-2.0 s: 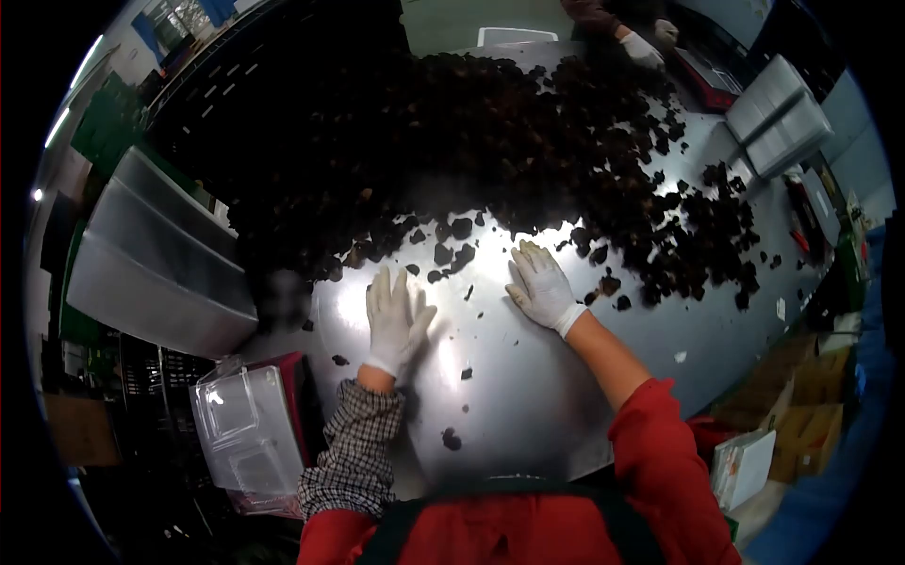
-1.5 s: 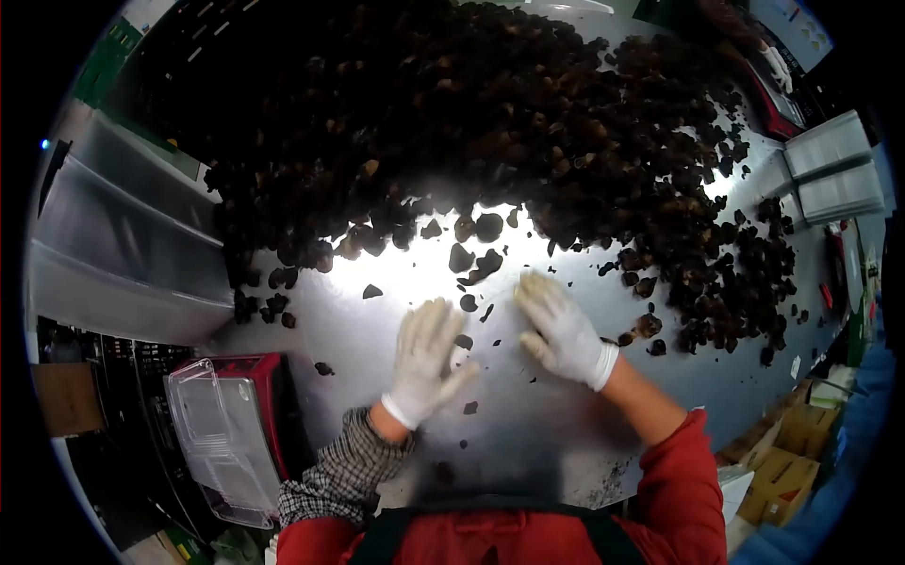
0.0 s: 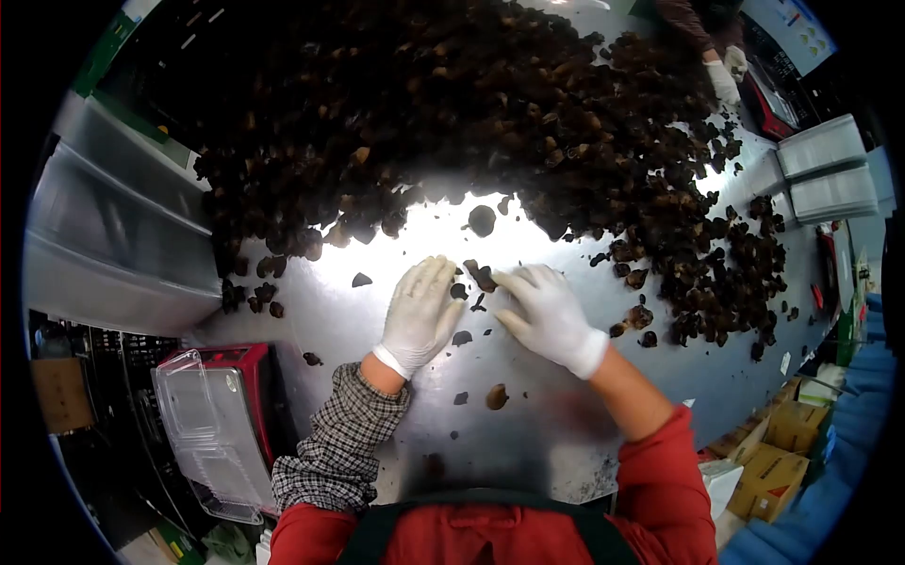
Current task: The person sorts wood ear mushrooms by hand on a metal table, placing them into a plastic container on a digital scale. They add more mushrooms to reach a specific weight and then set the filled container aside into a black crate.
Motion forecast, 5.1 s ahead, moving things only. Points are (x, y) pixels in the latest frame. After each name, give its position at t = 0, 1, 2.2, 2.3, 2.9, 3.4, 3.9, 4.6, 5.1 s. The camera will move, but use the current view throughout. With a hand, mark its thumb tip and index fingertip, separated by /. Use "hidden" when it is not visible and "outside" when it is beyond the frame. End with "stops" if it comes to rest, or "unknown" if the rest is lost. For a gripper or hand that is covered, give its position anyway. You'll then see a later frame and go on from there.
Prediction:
small bunch of wood ear mushroom scraps: (472, 294) (467, 336) (489, 383) (482, 387) stops
left hand: (458, 308)/(451, 270) (478, 257)/(463, 222) (487, 394)/(498, 332) (458, 336)/(455, 281) (580, 327)/(587, 272) (581, 333)/(591, 280) (597, 311)/(597, 259) (595, 298)/(607, 274) (591, 356)/(607, 333)
right hand: (506, 314)/(500, 285) (493, 282)/(506, 227) (538, 380)/(538, 333) (548, 340)/(561, 292) (599, 352)/(609, 315) (588, 317)/(592, 277) (606, 302)/(612, 267) (663, 233)/(676, 209) (622, 368)/(621, 345)

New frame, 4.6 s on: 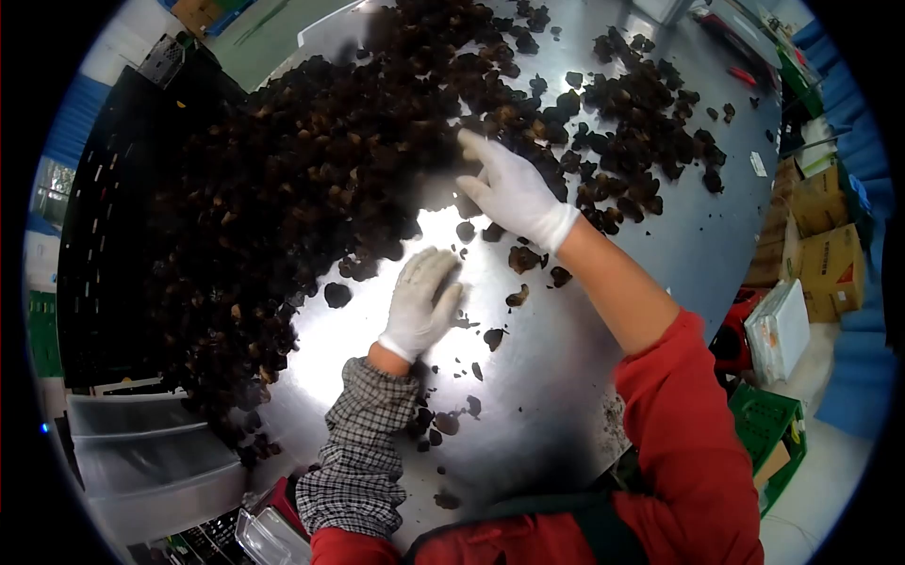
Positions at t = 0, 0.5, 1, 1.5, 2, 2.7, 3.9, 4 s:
small bunch of wood ear mushroom scraps: (441, 417) (441, 417) (441, 417) (479, 376) (460, 401) (518, 433) (517, 366) (563, 376)
left hand: (457, 289)/(453, 259) (486, 346)/(490, 313) (488, 348)/(474, 296) (482, 405)/(472, 359) (458, 445)/(414, 406) (487, 493)/(448, 446) (371, 437)/(345, 415) (389, 437)/(358, 418)
right hand: (466, 181)/(466, 146) (535, 330)/(510, 314) (522, 311)/(516, 270) (497, 385)/(484, 348) (465, 425)/(440, 397) (528, 452)/(510, 431) (439, 462)/(449, 418) (510, 446)/(537, 407)

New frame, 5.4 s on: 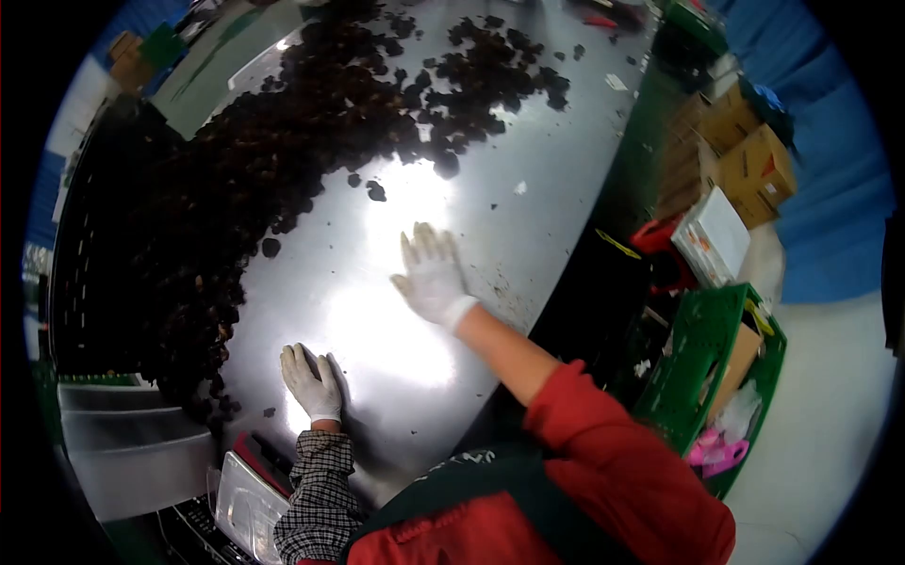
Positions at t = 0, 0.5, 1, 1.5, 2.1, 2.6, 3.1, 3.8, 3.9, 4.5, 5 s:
batch of dark wood ear mushrooms: (219, 212) (219, 212) (219, 212) (219, 212) (219, 212) (200, 251) (228, 266) (249, 267) (252, 281) (254, 293) (260, 314)
left hand: (320, 360)/(294, 346) (317, 361)/(294, 348) (318, 361)/(295, 351) (293, 398)/(267, 395) (173, 309)/(148, 315) (165, 252)/(153, 260) (154, 290)/(143, 296) (197, 290)/(180, 295) (219, 285)/(202, 289) (229, 300)/(220, 296) (245, 320)/(226, 315)
right hand: (408, 277)/(420, 233) (411, 305)/(413, 261) (589, 240)/(613, 222) (586, 270)/(602, 237) (221, 232)/(214, 200) (169, 221)/(177, 201) (197, 192)/(198, 175) (230, 195)/(227, 173) (216, 254)/(216, 230) (229, 273)/(222, 257) (249, 322)/(233, 296)

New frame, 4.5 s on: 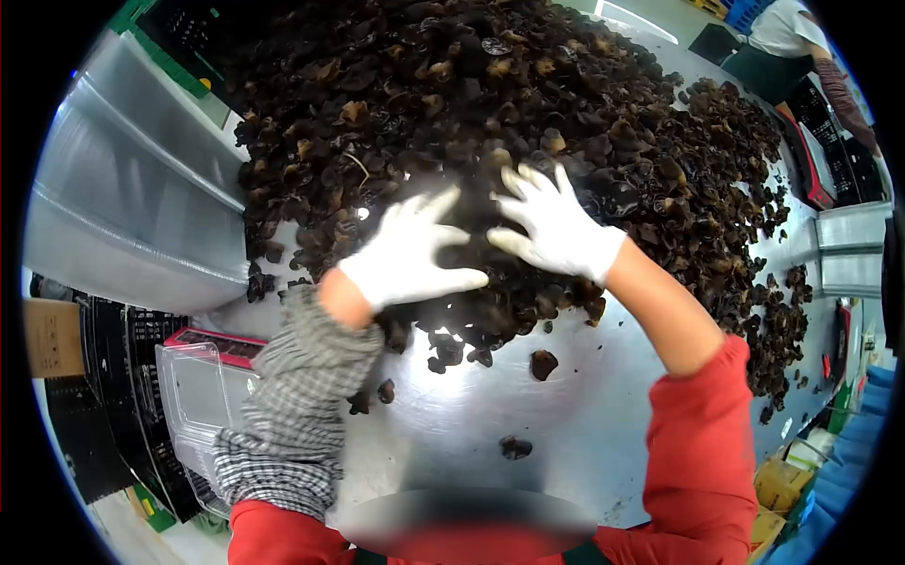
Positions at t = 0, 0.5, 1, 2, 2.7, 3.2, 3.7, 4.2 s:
batch of dark wood ear mushrooms: (474, 247) (458, 281) (457, 338) (436, 412) stops
left hand: (471, 267)/(455, 228) (457, 305)/(435, 256) (412, 264)/(378, 215) (385, 499)/(374, 481) (385, 516)/(359, 492) (397, 499)/(375, 479) (431, 375)/(434, 364) (371, 439)/(378, 428)
right hand: (498, 225)/(503, 186) (466, 327)/(475, 261) (476, 251)/(489, 201) (541, 380)/(548, 377) (516, 538)/(515, 531) (450, 493)/(449, 488) (595, 560)/(607, 548) (574, 562)/(584, 550)

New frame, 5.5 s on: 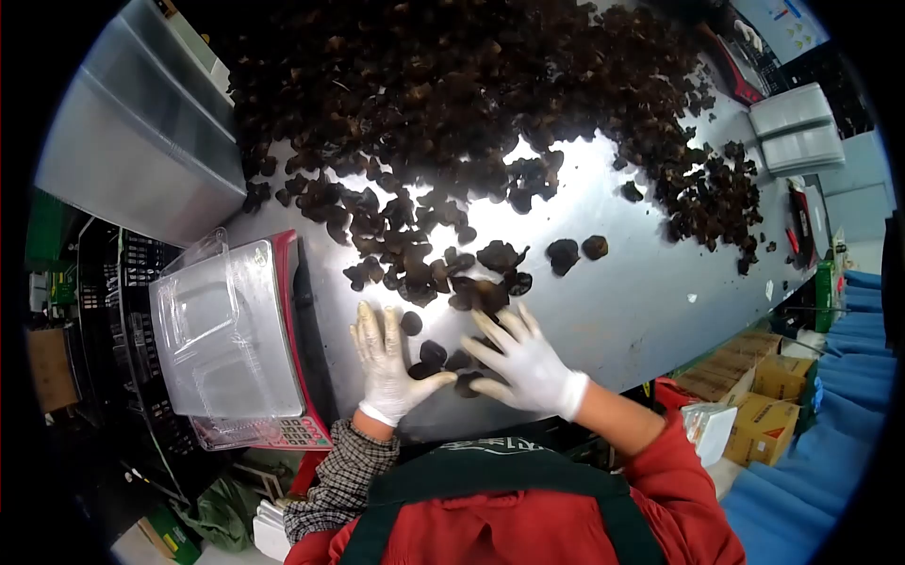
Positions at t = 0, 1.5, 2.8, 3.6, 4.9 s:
batch of dark wood ear mushrooms: (452, 304) (464, 288) stops
left hand: (450, 376)/(386, 307) (340, 296)/(334, 280) (359, 290)/(345, 275) (365, 288)/(350, 271) (366, 287)/(352, 272)
right hand: (478, 376)/(473, 331) (452, 163)/(440, 159) (535, 186)/(525, 180) (517, 239)/(513, 238) (607, 215)/(607, 214)

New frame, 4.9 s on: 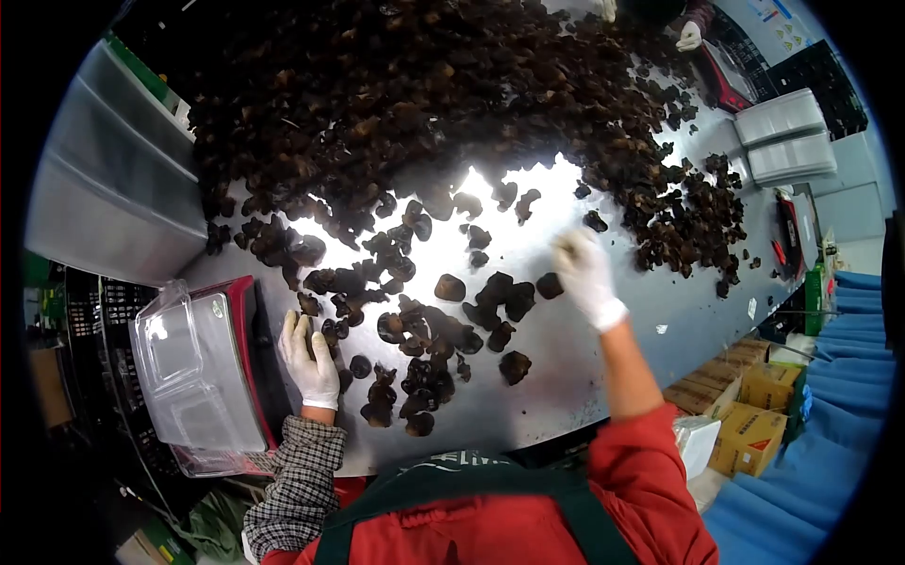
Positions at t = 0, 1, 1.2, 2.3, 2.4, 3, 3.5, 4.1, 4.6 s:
batch of dark wood ear mushrooms: (420, 325) (420, 325) (420, 325) (434, 310) (441, 311) (428, 306) (427, 318) (421, 302) (415, 306)
left hand: (316, 333)/(304, 318) (320, 336)/(304, 318) (320, 335)/(303, 317) (321, 335)/(304, 318) (322, 335)/(305, 318) (324, 311)/(297, 285) (354, 238)/(327, 207) (361, 278)/(322, 242) (357, 250)/(322, 214)
right hand: (561, 254)/(561, 253) (585, 317)/(591, 315) (585, 329)/(586, 316) (452, 283)/(454, 233) (493, 284)/(496, 242) (417, 385)/(400, 346) (541, 318)/(542, 290) (366, 176)/(353, 150) (363, 231)/(354, 198)

